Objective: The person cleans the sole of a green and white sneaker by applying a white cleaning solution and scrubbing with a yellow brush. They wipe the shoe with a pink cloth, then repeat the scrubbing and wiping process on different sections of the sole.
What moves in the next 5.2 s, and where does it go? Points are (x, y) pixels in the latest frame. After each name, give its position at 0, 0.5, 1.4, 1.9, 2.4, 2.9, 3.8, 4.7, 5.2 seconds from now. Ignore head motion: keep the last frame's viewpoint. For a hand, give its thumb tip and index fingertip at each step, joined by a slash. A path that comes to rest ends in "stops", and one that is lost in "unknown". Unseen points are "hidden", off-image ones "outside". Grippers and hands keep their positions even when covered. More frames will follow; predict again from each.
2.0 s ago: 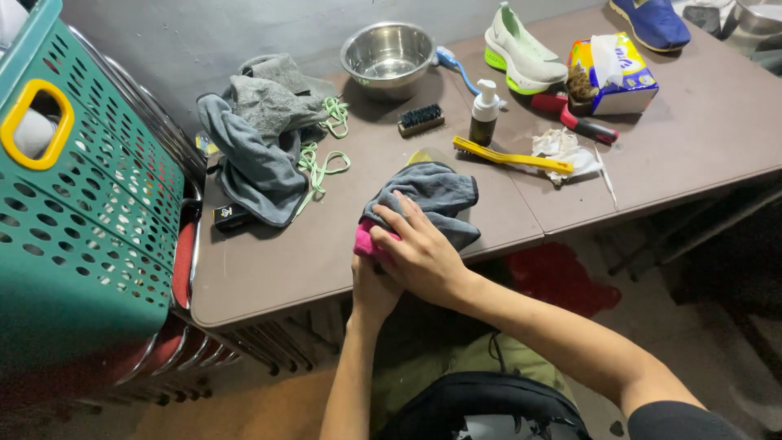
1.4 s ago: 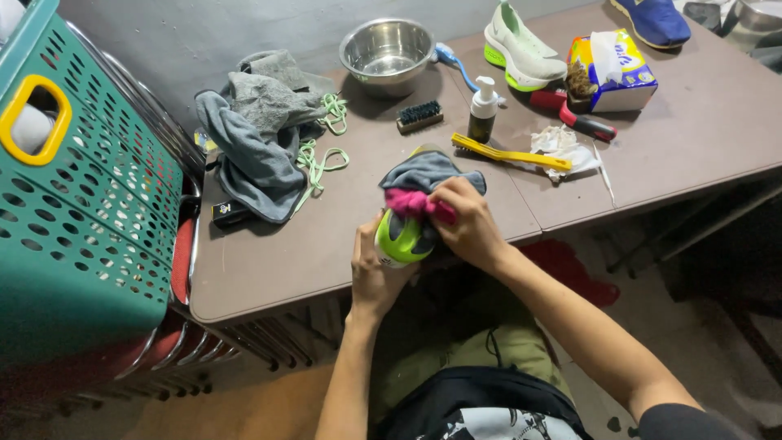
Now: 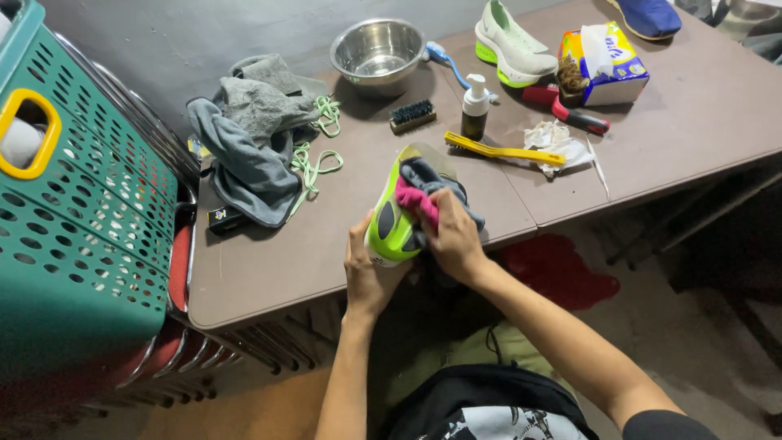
green and white sneaker: (400, 208) (398, 205) (395, 202) (348, 160) (366, 175) (353, 176) stops
pink and gray cloth: (435, 199) (446, 202) (522, 167) (494, 171) stops
pump bottle of cleaner: (474, 109) (474, 109) (474, 109) (474, 109) (471, 94) (391, 198) (482, 88) (482, 98) (482, 98)
yellow brush: (503, 150) (503, 150) (503, 150) (503, 150) (503, 150) (503, 150) (503, 150) (488, 131) (410, 58)
left hand: (413, 255)/(370, 212) (414, 254)/(369, 213) (400, 244)/(348, 188) (356, 171)/(350, 161) (344, 168)/(374, 153) (334, 158)/(364, 149) (328, 169)/(365, 150) (329, 160)/(365, 147) (323, 171)/(363, 152)
right hand: (417, 212)/(429, 209) (405, 229)/(416, 226) (453, 225)/(443, 134) (400, 224)/(416, 133) (461, 105)/(476, 79) (389, 222)/(359, 170) (462, 90)/(488, 70) (499, 137)/(498, 126) (424, 82)/(420, 70)

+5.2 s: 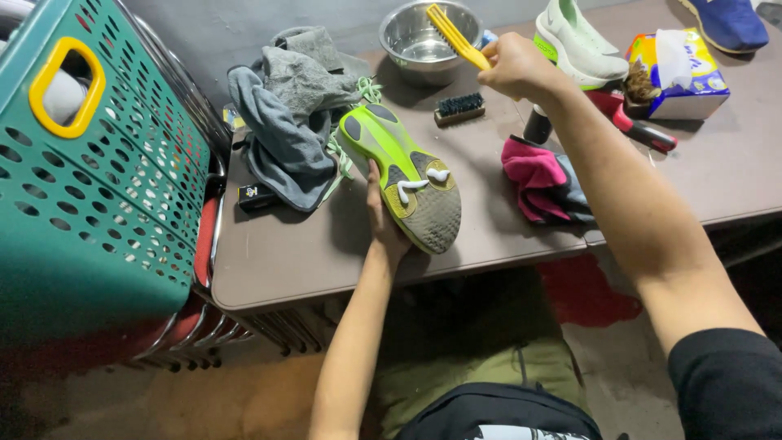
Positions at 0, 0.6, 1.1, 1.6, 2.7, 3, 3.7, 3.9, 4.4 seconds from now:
green and white sneaker: (401, 176) (400, 173) (397, 173) (385, 168) (387, 194) (393, 190) (409, 179) stops
yellow brush: (474, 51) (442, 54) (464, 33) (475, 37) (468, 178) (470, 170) (473, 181) (480, 161) (470, 186)
left hand: (368, 164)/(409, 147) (368, 158)/(413, 145) (365, 162)/(405, 143) (377, 168)/(386, 141) (365, 173)/(359, 154) (387, 171)/(374, 150) (427, 161)/(401, 135) (429, 164)/(401, 134) (423, 172)/(392, 143)
right hand: (481, 79)/(477, 64) (454, 47)/(444, 54) (473, 34)/(475, 37) (491, 66)/(490, 49) (460, 178)/(489, 163) (459, 173)/(487, 155) (446, 193)/(479, 168) (463, 162)/(496, 139) (444, 197)/(473, 173)

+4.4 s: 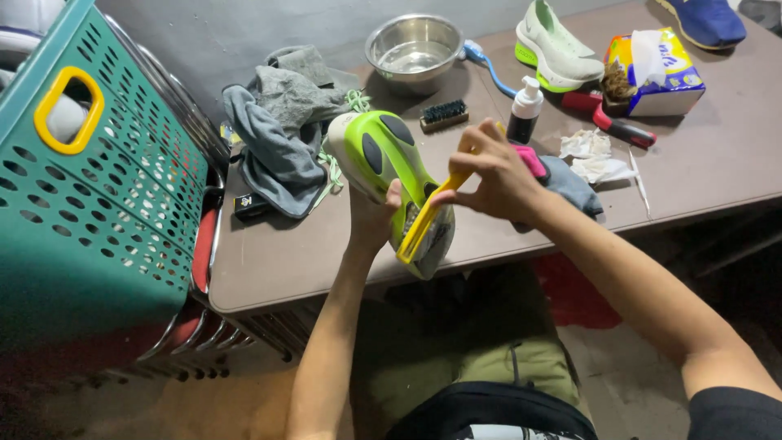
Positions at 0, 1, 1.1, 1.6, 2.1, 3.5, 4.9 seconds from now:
green and white sneaker: (395, 187) (402, 192) (398, 193) (391, 198) (386, 204) (383, 202) (391, 194)
yellow brush: (450, 189) (461, 175) (463, 161) (464, 184) (463, 179) (467, 184) (456, 192)
left hand: (409, 179)/(380, 153) (419, 199)/(388, 166) (420, 198)/(391, 164) (407, 207)/(379, 176) (396, 210)/(368, 180) (396, 207)/(365, 175) (409, 195)/(380, 166)
right hand: (428, 202)/(456, 178) (443, 185)/(474, 158) (449, 171)/(481, 145) (450, 190)/(475, 168) (454, 180)/(476, 168) (457, 188)/(479, 171) (440, 201)/(467, 178)

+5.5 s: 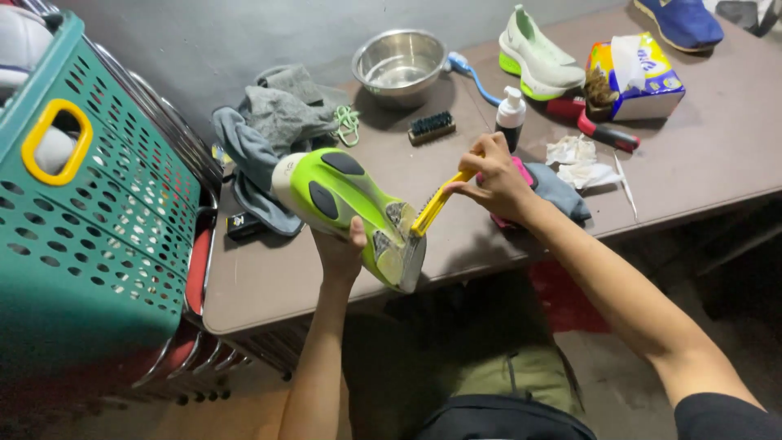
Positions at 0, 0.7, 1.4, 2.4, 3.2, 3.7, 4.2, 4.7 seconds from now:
green and white sneaker: (354, 213) (358, 210) (363, 209) (365, 206) (371, 192) (377, 208) (395, 228) (401, 229)
yellow brush: (455, 185) (453, 187) (458, 172) (460, 172) (444, 202) (439, 198) (439, 206) (429, 217)
left hand: (363, 221)/(331, 190) (372, 217)/(337, 188) (385, 218)/(346, 190) (385, 213)/(349, 185) (375, 188)/(314, 146) (346, 166)/(353, 157) (366, 183)/(352, 154) (372, 185)/(380, 167)
right hand: (445, 189)/(463, 175) (435, 202)/(458, 177) (436, 198)/(466, 169) (437, 194)/(467, 169) (413, 228)/(453, 197) (412, 218)/(448, 193) (414, 226)/(447, 205) (406, 242)/(431, 208)

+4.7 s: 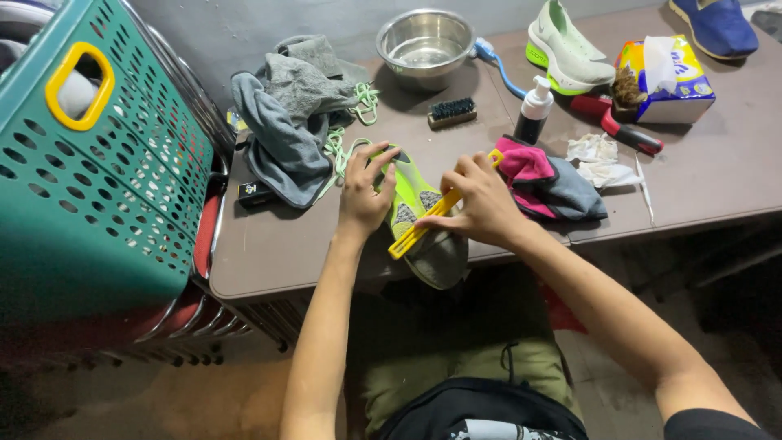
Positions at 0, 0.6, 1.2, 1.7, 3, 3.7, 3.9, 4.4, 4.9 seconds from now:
yellow brush: (445, 204) (493, 180) (474, 198) (447, 208) (457, 193) (474, 201) (471, 205) (451, 211) (451, 218)
left hand: (391, 166)/(400, 150) (390, 174)/(387, 139) (390, 174)/(384, 137) (393, 176)/(370, 141) (390, 175)/(382, 150) stops
right hand: (419, 227)/(448, 195) (467, 193)/(499, 181) (443, 212)/(476, 197) (417, 221)/(453, 205) (430, 207)/(461, 189) (449, 214)/(478, 197) (445, 216)/(477, 201) (426, 225)/(457, 211) (425, 228)/(458, 216)

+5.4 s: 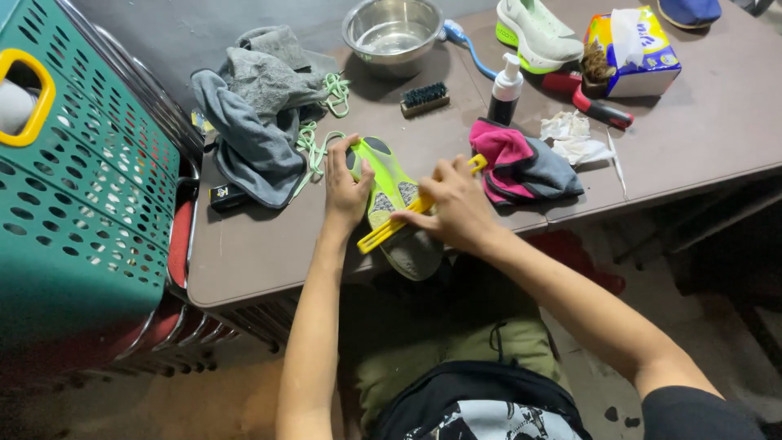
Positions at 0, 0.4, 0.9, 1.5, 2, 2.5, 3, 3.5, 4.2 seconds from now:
pink and gray cloth: (525, 165) (525, 165) (525, 165) (525, 165) (525, 165) (526, 161) (522, 138) (406, 205) (419, 212)
yellow brush: (422, 204) (441, 183) (418, 179) (445, 173) (444, 129) (439, 144) stops
right hand: (396, 216)/(429, 201) (417, 192)/(449, 180) (394, 188)/(426, 179) (423, 177)/(455, 171) (449, 138)/(445, 133) (552, 143)/(547, 109) (571, 104)/(574, 78) (389, 205)/(390, 171) (414, 254)/(403, 234)

